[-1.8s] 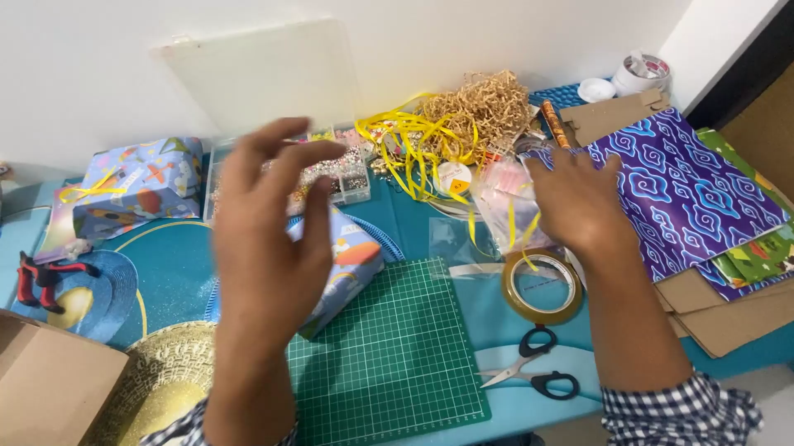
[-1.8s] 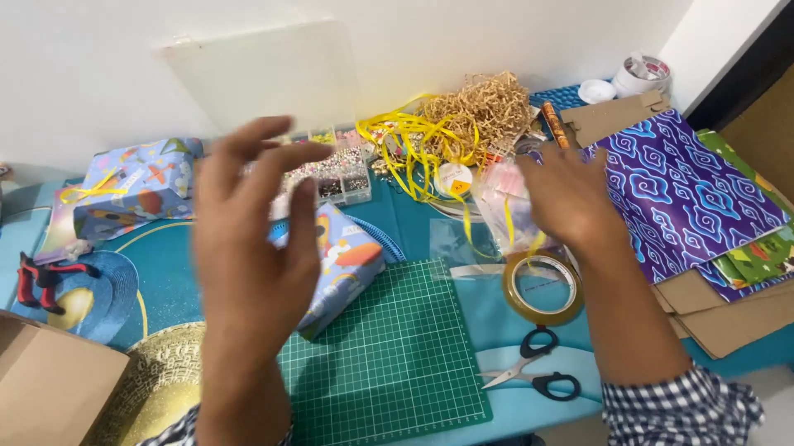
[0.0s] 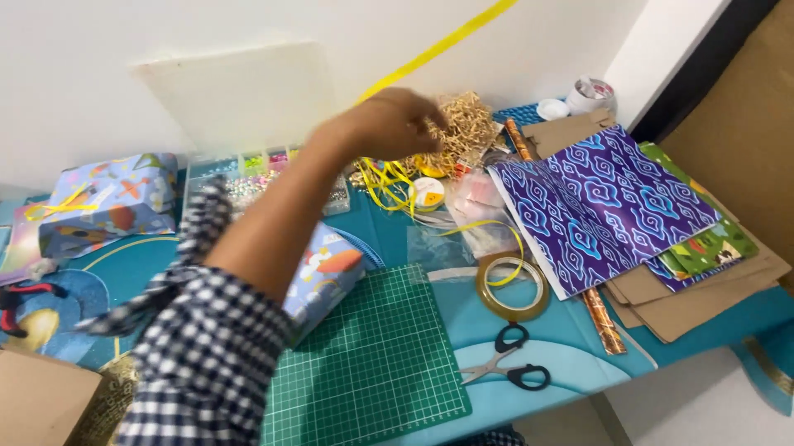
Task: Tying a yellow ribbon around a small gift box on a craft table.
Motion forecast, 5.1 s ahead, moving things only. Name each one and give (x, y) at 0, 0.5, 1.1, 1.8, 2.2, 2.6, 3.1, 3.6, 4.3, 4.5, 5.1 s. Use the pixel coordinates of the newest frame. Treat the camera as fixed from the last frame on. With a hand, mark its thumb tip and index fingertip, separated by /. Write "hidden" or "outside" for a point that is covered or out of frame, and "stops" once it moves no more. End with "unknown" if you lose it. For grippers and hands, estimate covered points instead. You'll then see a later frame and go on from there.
length of yellow ribbon: (434, 51) (289, 150) (327, 143) (301, 355) (285, 347) (314, 333) (323, 346) (312, 366) (317, 290) (318, 285) (324, 355)
left hand: (439, 147)/(442, 131) outside/(348, 10) (294, 97)/(300, 126) (149, 224)/(187, 259) (136, 217)/(179, 242) (158, 266)/(132, 322) (310, 397)/(282, 383) (251, 370)/(256, 374) (216, 330)/(222, 340) (209, 332)/(216, 337) (188, 428)/(192, 409)
right hand: (648, 60)/(656, 59) (672, 132)/(677, 129) (638, 267)/(640, 259) (328, 264)/(329, 259) (442, 156)/(428, 161) (316, 314)/(315, 291) (340, 393)/(368, 363) (364, 370)/(353, 347) (404, 249)/(397, 261) (422, 242)/(411, 245) (483, 276)/(457, 270)

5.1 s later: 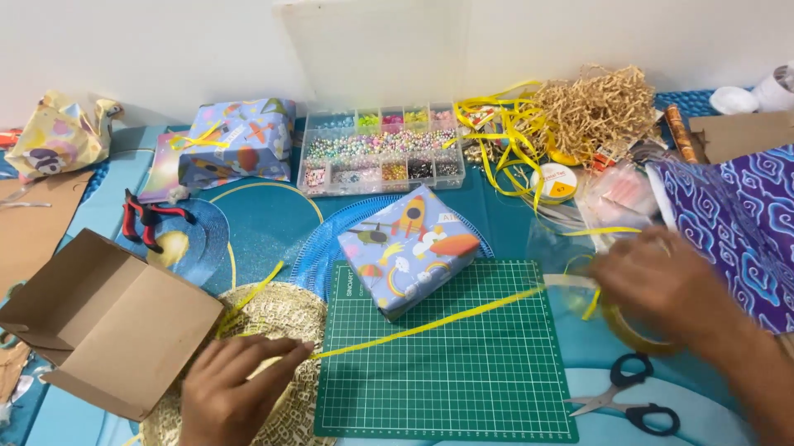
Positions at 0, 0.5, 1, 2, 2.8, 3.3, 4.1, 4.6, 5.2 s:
small gift box in blue rocket-print paper: (408, 249) (408, 249) (408, 249) (415, 294) (394, 301) (393, 307) (407, 297) stops
length of yellow ribbon: (428, 326) (428, 338) (420, 338) (345, 344) (306, 352) (320, 292) (393, 261) (421, 271) (424, 282)
left hand: (303, 363)/(308, 347) (329, 370)/(333, 342) (405, 399)/(400, 355) (320, 371)/(308, 348) (248, 363)/(248, 365) (314, 306)/(334, 321) (350, 292)/(362, 280) (365, 299)/(363, 284) (366, 294)/(363, 270)
right hand: (610, 282)/(583, 270) (524, 339)/(542, 331) (457, 297)/(394, 199) (456, 343)/(386, 241) (428, 356)/(368, 256) (359, 294)/(343, 255) (433, 226)/(437, 235) (482, 238)/(497, 244) (485, 252)/(493, 259)

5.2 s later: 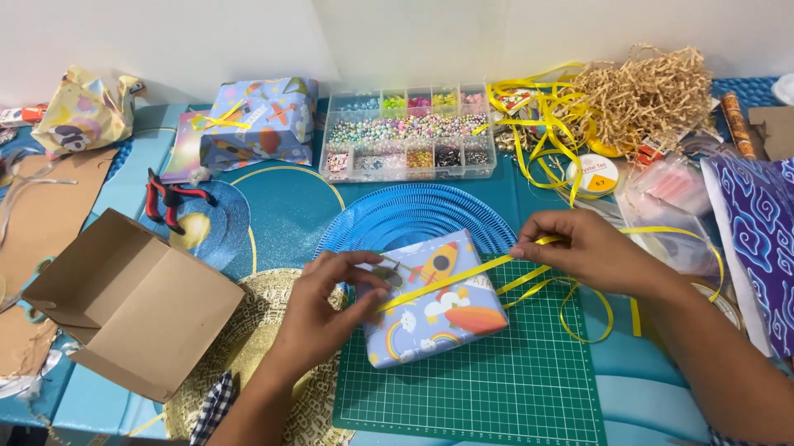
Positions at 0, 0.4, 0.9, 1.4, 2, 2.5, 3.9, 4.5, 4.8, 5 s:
length of yellow ribbon: (447, 281) (439, 286) (437, 288) (432, 281) (430, 276) (428, 274) (433, 276) (428, 278) (431, 274) (443, 270)
left hand: (387, 293)/(384, 267) (379, 302)/(382, 261) (374, 301)/(378, 263) (370, 310)/(372, 257) (367, 307)/(374, 256) (365, 301)/(373, 259) (368, 301)/(372, 255) (368, 297)/(378, 239) (422, 272)/(412, 231) (452, 278)/(429, 238)
right hand: (513, 252)/(520, 259) (522, 255)/(521, 260) (514, 256)/(514, 262) (506, 257)/(509, 263) (504, 247)/(500, 253) (490, 256)/(497, 260) (521, 241)/(514, 251) (497, 266)/(498, 270) (488, 266)/(493, 268) (487, 262)/(493, 266)

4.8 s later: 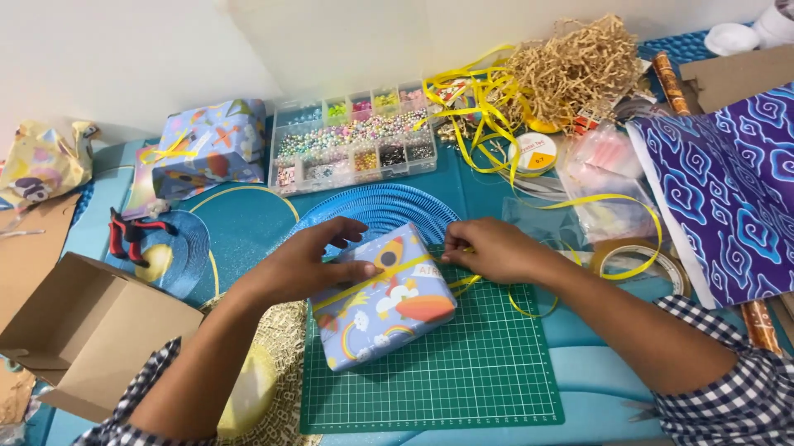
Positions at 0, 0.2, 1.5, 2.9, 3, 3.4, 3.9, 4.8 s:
small gift box in blue rocket-print paper: (383, 297) (382, 298) (385, 302) (392, 298) (393, 297) (395, 299) (400, 300) (391, 314)
length of yellow ribbon: (387, 273) (398, 267) (415, 258) (421, 261) (421, 262) (425, 262) (430, 259) (372, 237)
left hand: (371, 272)/(363, 233) (398, 274)/(381, 237) (406, 293)/(403, 253) (391, 292)/(399, 218) (390, 291)/(399, 217) (395, 285)/(416, 248) (394, 287)/(412, 258) (398, 285)/(401, 268)
right hand: (445, 257)/(451, 258) (443, 253)/(450, 256) (501, 212)/(507, 209) (487, 279)/(486, 269) (484, 265)/(490, 261) (461, 213)/(454, 225) (454, 205)/(445, 204) (362, 253)/(356, 248)

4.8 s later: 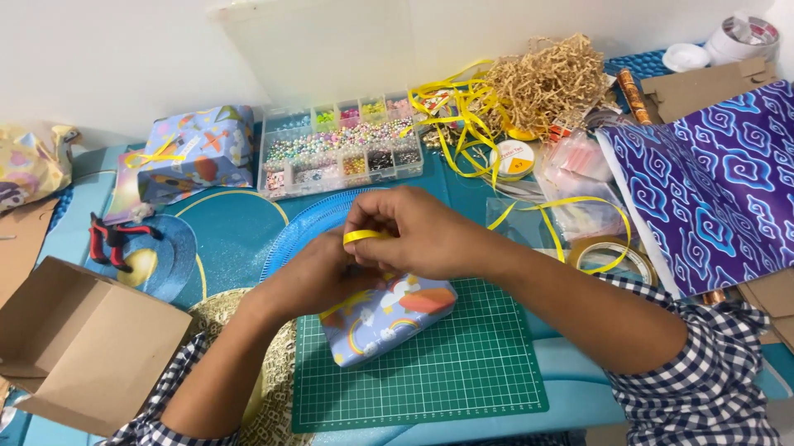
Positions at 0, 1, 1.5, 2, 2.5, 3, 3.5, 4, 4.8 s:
small gift box in blue rocket-print paper: (383, 305) (370, 309) (354, 307) (369, 299) (370, 292) (353, 299) (353, 299) (359, 304) (355, 310)
length of yellow ribbon: (362, 235) (305, 271) (387, 279) (394, 280) (389, 283) (382, 290) (365, 303) (367, 298) (368, 286)
left hand: (387, 283)/(390, 266) (383, 291)/(386, 272) (364, 279)/(383, 296) (375, 283)/(391, 282) (362, 301)/(358, 302) (342, 313)/(338, 318) (316, 319)/(314, 329) (309, 326)/(313, 328) (288, 350)/(291, 357)
right hand: (353, 250)/(347, 245) (292, 275)/(287, 286) (406, 258)/(413, 255) (421, 257)/(426, 254) (425, 254)/(420, 247) (431, 260)/(430, 260) (417, 271)/(418, 266) (428, 306)/(420, 274) (443, 267)/(433, 245)

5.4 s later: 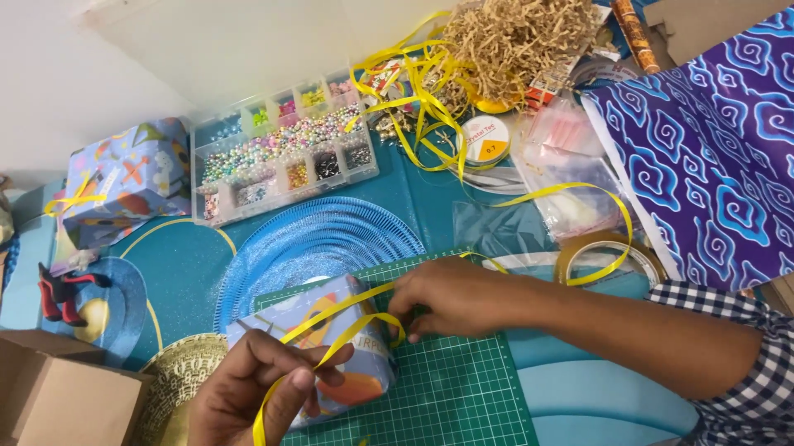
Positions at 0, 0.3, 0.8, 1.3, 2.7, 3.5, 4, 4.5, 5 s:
length of yellow ribbon: (335, 313) (326, 317) (316, 329) (310, 322) (283, 333) (273, 376) (290, 358) (222, 392) (299, 336)
left hand: (308, 375)/(303, 378) (275, 373)/(267, 381) (243, 366)/(232, 411) (250, 386)/(225, 361) (191, 392)/(185, 383) (168, 407)/(161, 414) (215, 400)/(229, 387) (163, 440)/(155, 443) (238, 379)/(236, 386)
right hand: (416, 340)/(408, 335) (409, 345)/(398, 338) (398, 331)/(397, 326) (393, 317)/(389, 315) (389, 320)/(387, 324) (350, 314)/(339, 301) (318, 308)/(308, 293) (238, 346)/(231, 328) (360, 302)/(370, 302)

